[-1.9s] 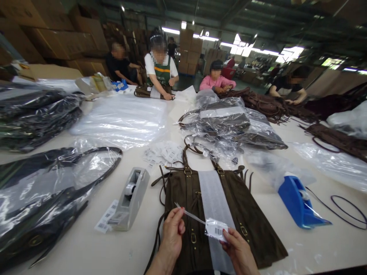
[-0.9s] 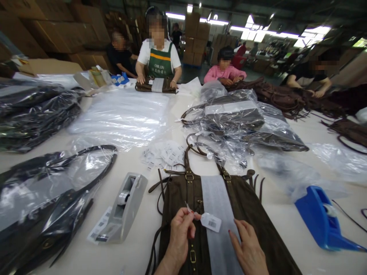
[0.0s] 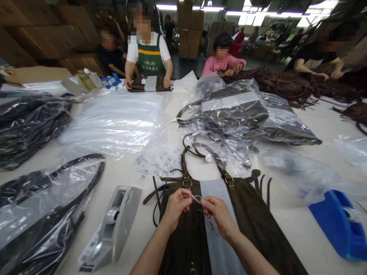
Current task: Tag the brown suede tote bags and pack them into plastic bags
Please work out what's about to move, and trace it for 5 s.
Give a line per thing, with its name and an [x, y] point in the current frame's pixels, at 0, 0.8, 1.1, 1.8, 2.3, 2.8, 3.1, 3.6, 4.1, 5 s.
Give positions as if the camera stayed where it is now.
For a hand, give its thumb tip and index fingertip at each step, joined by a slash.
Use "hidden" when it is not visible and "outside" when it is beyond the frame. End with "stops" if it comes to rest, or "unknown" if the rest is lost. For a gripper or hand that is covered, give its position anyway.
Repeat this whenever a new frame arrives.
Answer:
white hang tag in shiny sleeve with ribbon loop: [210, 222] hidden hidden [206, 209] hidden hidden hidden [198, 203] stops
left hand: [190, 197]/[189, 194] [186, 185]/[185, 184] [186, 183]/[184, 184] [185, 180]/[185, 182] [180, 184]/[185, 182] [174, 179]/[177, 178] [182, 181]/[186, 180] [178, 178]/[178, 178] [184, 177]/[180, 177] [185, 178]/[183, 178]
right hand: [202, 199]/[203, 207] [197, 184]/[195, 188] [194, 181]/[193, 186] [195, 182]/[194, 188] [191, 183]/[190, 188] stops

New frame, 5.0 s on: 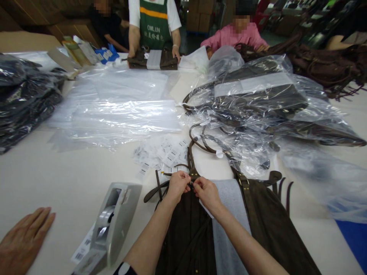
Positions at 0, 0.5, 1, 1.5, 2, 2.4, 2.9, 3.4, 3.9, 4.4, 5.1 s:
white hang tag in shiny sleeve with ribbon loop: [207, 209] [207, 209] [207, 209] [203, 206] [196, 203] [193, 200] [192, 197] [192, 194] [190, 195] [189, 194] [187, 194]
left hand: [192, 178]/[190, 178] [189, 182]/[188, 178] [188, 178]/[188, 176] [186, 176]/[184, 175] [189, 187]/[187, 191] [190, 200]/[190, 204] [193, 211]/[192, 207] [204, 226]/[203, 219] [189, 203]/[189, 204] [189, 202]/[188, 205] [185, 199]/[183, 202]
right hand: [196, 184]/[195, 187] [196, 184]/[194, 187] [195, 189]/[194, 187] [196, 198]/[198, 189] [195, 197]/[199, 191] [194, 200]/[197, 199] [193, 196]/[196, 197] [193, 195]/[193, 195] [194, 193]/[193, 197] [196, 197]/[189, 197] [199, 194]/[194, 189]

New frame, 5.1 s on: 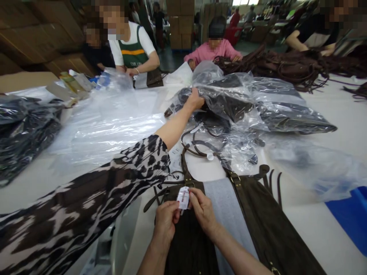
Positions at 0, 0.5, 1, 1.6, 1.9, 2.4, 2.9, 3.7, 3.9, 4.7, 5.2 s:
white hang tag in shiny sleeve with ribbon loop: [183, 198] [166, 202] [168, 187] [192, 178] [204, 174] stops
grey-white barcode tag with thin string: hidden hidden hidden hidden hidden hidden hidden [158, 210] [160, 209] [153, 217] [152, 226]
left hand: [180, 201]/[179, 204] [161, 205]/[161, 211] [166, 191]/[164, 195] [188, 166]/[189, 170] [200, 177]/[201, 176] [145, 183]/[141, 179] [142, 178]/[137, 175] [158, 218]/[155, 203] [159, 214]/[155, 201] [160, 179]/[157, 180] [159, 180]/[156, 183]
right hand: [191, 194]/[187, 191] [202, 190]/[201, 188] [193, 194]/[186, 191] [197, 192]/[191, 188] [204, 205]/[198, 200] [204, 211]/[200, 204] [204, 211]/[200, 204] [159, 191]/[157, 196] [156, 188]/[156, 190] [154, 207]/[149, 211] [151, 215]/[148, 219]

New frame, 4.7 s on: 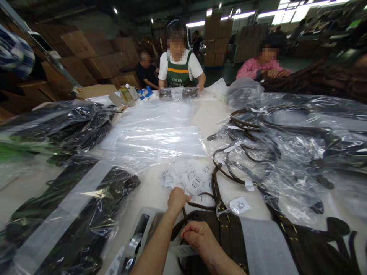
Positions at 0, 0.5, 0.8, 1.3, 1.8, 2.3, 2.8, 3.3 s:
grey-white barcode tag with thin string: [185, 251] [185, 265] outside outside outside outside outside outside
left hand: [189, 198]/[185, 198] [187, 198]/[184, 201] [184, 206]/[181, 206] [184, 205]/[181, 207] [184, 199]/[181, 207] [212, 222]/[215, 216] [216, 215]/[220, 215] [217, 220]/[223, 220]
right hand: [187, 236]/[181, 240] [185, 248]/[181, 252] [177, 271]/outside [188, 265]/[185, 269] outside outside outside [251, 253]/[248, 258]

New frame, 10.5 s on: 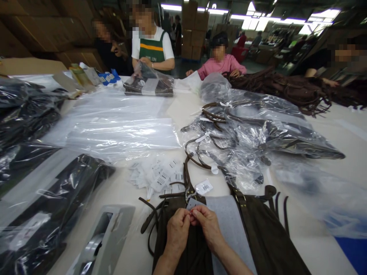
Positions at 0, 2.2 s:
grey-white barcode tag with thin string: [194, 205] [189, 241]
left hand: [188, 215]/[192, 220] [186, 242]/[186, 244]
right hand: [193, 210]/[192, 214] [208, 190]/[201, 188]

